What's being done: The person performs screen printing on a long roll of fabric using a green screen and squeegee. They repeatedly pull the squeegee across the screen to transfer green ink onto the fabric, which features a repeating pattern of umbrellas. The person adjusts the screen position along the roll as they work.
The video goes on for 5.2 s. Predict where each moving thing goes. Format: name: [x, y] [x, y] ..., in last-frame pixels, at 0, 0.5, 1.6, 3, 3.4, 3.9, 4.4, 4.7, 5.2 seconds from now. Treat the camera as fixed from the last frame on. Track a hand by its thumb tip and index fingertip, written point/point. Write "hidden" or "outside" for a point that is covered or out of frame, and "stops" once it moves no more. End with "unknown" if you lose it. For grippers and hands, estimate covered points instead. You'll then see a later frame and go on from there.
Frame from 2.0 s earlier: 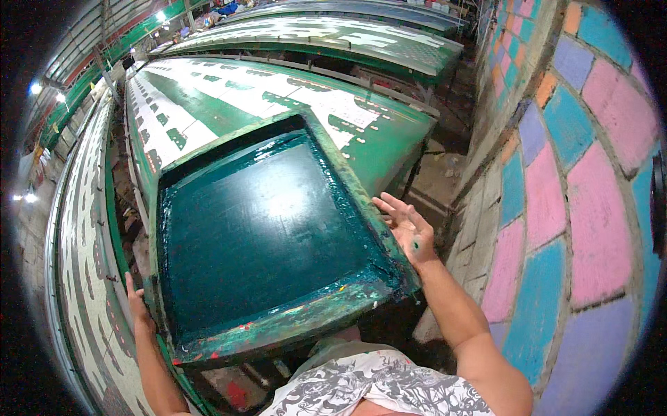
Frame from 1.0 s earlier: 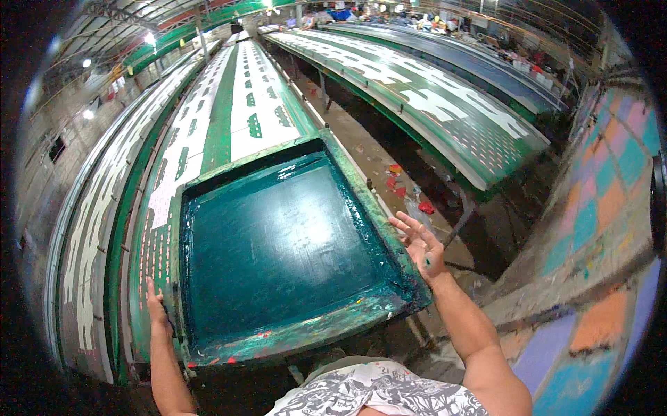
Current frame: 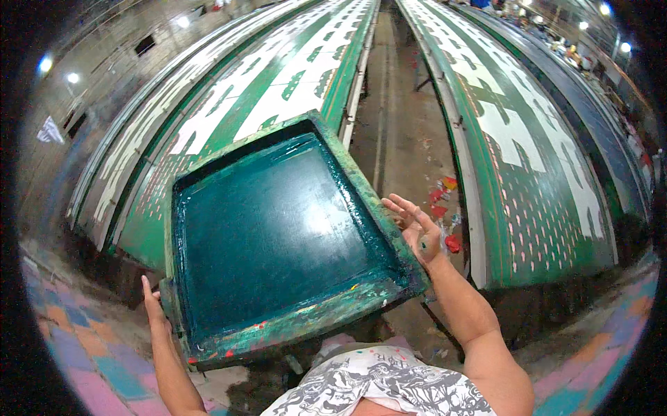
green screen printing frame: [273, 234] [230, 241] [262, 135] [276, 135] stops
long paint-stained squeegee: [302, 317] [293, 302] [315, 143] [330, 131] [317, 134] [322, 134] [316, 131] [288, 129] [248, 130]
left hand: [142, 276]/[170, 289] [148, 349]/[169, 344] [209, 231]/[222, 230] [252, 204]/[260, 214] [248, 186]/[240, 191] [247, 175]/[228, 182] [246, 174]/[227, 187] [249, 180]/[228, 191] [253, 185]/[232, 194]
right hand: [415, 206]/[390, 196] [325, 163]/[304, 166] [302, 79]/[292, 89] [341, 124]/[330, 124] [325, 122]/[316, 127] [331, 123]/[320, 127] [325, 125]/[311, 129] [292, 127]/[282, 130] [252, 128]/[242, 131]

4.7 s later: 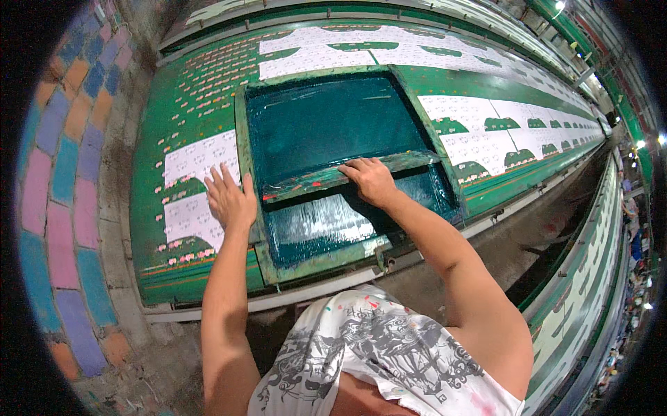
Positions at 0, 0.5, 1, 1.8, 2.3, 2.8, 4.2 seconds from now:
green screen printing frame: [340, 158] [340, 158] [340, 158] [340, 158] [340, 158] [340, 158] [368, 146]
long paint-stained squeegee: [349, 175] [330, 114] [325, 98] [337, 136] [364, 217] [372, 232] [382, 237]
left hand: [247, 177]/[220, 165] [244, 187]/[217, 173] [244, 189]/[217, 174] [243, 182]/[220, 168] [247, 170]/[220, 160] [237, 174]/[212, 165] [208, 190]/[216, 212]
right hand: [354, 178]/[342, 167] [336, 119]/[323, 111] [333, 103]/[323, 99] [346, 141]/[338, 134] [377, 221]/[365, 210] [375, 240]/[373, 223] [451, 154]/[442, 145]

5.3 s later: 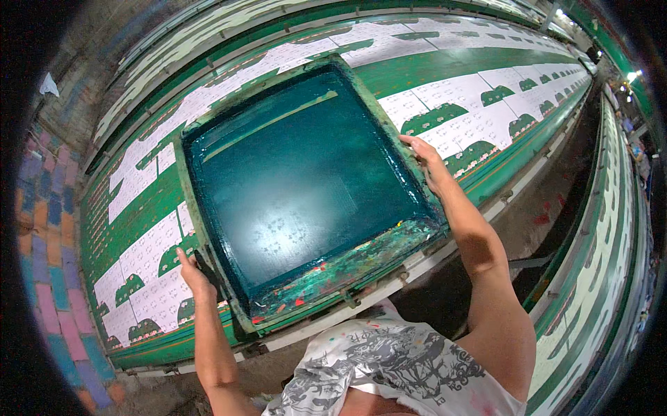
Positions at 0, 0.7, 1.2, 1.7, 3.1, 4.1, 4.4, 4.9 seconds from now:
green screen printing frame: [302, 187] [335, 172] [333, 178] stops
long paint-stained squeegee: [344, 268] [385, 252] [379, 256] [373, 245] [329, 161] [307, 127] [325, 159] [373, 239]
left hand: [176, 249]/[204, 251] [210, 242]/[227, 240] [221, 239]/[237, 246] [232, 228]/[241, 234] [236, 238]/[227, 233] [233, 244]/[222, 241] [233, 237]/[223, 235] [231, 223]/[222, 225]
right hand: [413, 143]/[399, 138] [445, 139]/[429, 133] [418, 196]/[412, 181] [394, 250]/[376, 241] [335, 163]/[318, 157] [314, 128]/[301, 126] [333, 158]/[319, 157] [380, 239]/[363, 235]

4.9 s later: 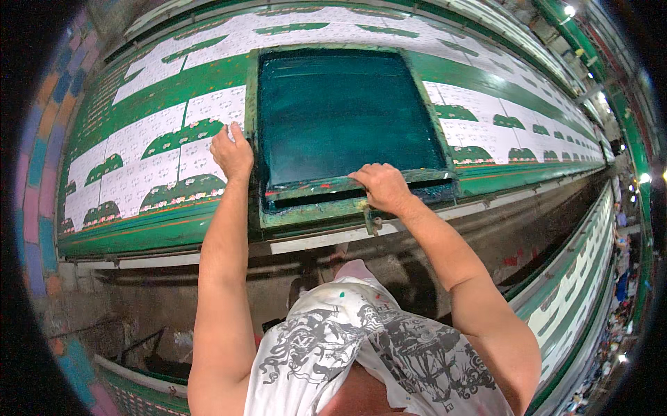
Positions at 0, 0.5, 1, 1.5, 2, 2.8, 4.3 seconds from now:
green screen printing frame: [346, 123] [346, 123] [349, 126] [345, 132] [349, 120] [476, 119] [498, 131]
long paint-stained squeegee: [361, 183] [365, 194] [372, 197] [367, 206] [365, 199] [503, 169] [526, 173]
left hand: [236, 125]/[226, 126] [232, 126]/[224, 132] [228, 134]/[216, 148] [219, 138]/[214, 159] [206, 132]/[210, 156] [406, 92]/[407, 112] [457, 120]/[455, 138]
right hand: [367, 186]/[353, 176] [354, 216]/[351, 190] [439, 151]/[440, 133] [443, 140]/[437, 133] [456, 124]/[444, 115] [532, 124]/[522, 118] [529, 183]/[526, 173]

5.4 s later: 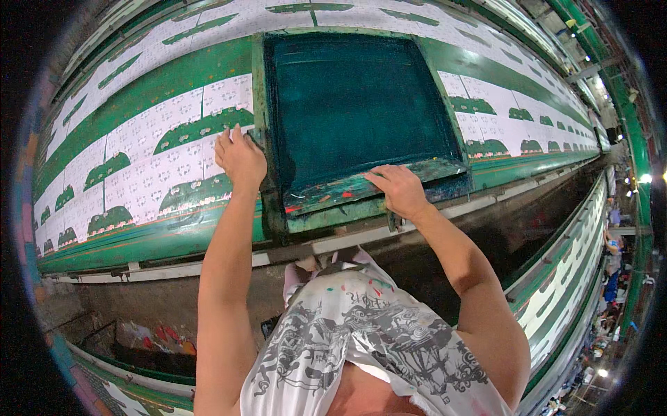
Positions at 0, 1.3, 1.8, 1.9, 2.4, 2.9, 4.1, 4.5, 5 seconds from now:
green screen printing frame: [356, 114] [356, 114] [356, 114] [356, 114] [356, 114] [356, 114] [372, 113] [441, 97] [502, 111]
long paint-stained squeegee: [373, 182] [348, 58] [363, 104] [366, 123] [382, 190] [401, 194] [413, 191] [487, 162] [533, 158]
left hand: [247, 138]/[236, 125] [237, 152]/[229, 136] [238, 144]/[230, 130] [239, 142]/[231, 128] [240, 134]/[236, 122] [221, 143]/[218, 135] [210, 142]/[212, 170] [294, 92]/[309, 109] [443, 96]/[440, 109]
right hand: [384, 186]/[368, 174] [352, 62]/[341, 58] [366, 108]/[355, 102] [371, 125]/[360, 120] [373, 199]/[370, 183] [422, 178]/[420, 163] [477, 124]/[462, 115] [512, 109]/[500, 99] [544, 122]/[534, 115]

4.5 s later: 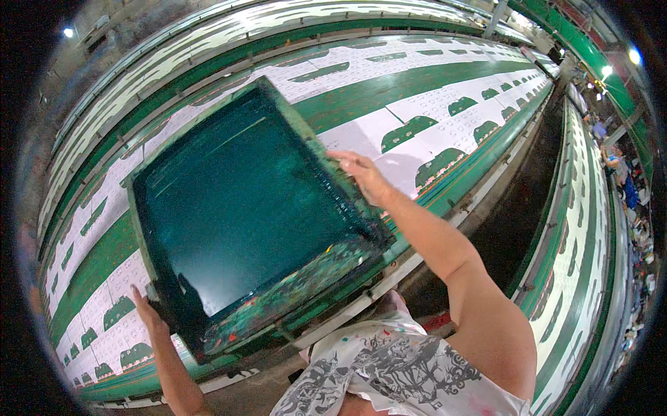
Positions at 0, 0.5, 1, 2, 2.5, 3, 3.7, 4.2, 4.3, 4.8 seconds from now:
green screen printing frame: [248, 213] [365, 154] [394, 143] [398, 148] stops
long paint-stained squeegee: [290, 293] [424, 201] [451, 188] [440, 199] [430, 187] [437, 197] [384, 125] [366, 102] [367, 104] [384, 118]
left hand: [134, 285]/[156, 286] [243, 215]/[261, 221] [299, 198]/[309, 204] [313, 195]/[321, 213] [341, 176]/[317, 182] [338, 176]/[311, 183] [332, 192]/[308, 196] [333, 196]/[308, 201] [333, 197]/[308, 202] [330, 191]/[307, 196]
right hand: [342, 164]/[328, 157] [443, 119]/[427, 118] [465, 118]/[449, 118] [457, 203]/[449, 193] [445, 183]/[431, 182] [449, 192]/[436, 189] [386, 129]/[373, 126] [367, 108]/[355, 107] [366, 110]/[356, 108] [382, 124]/[372, 123]

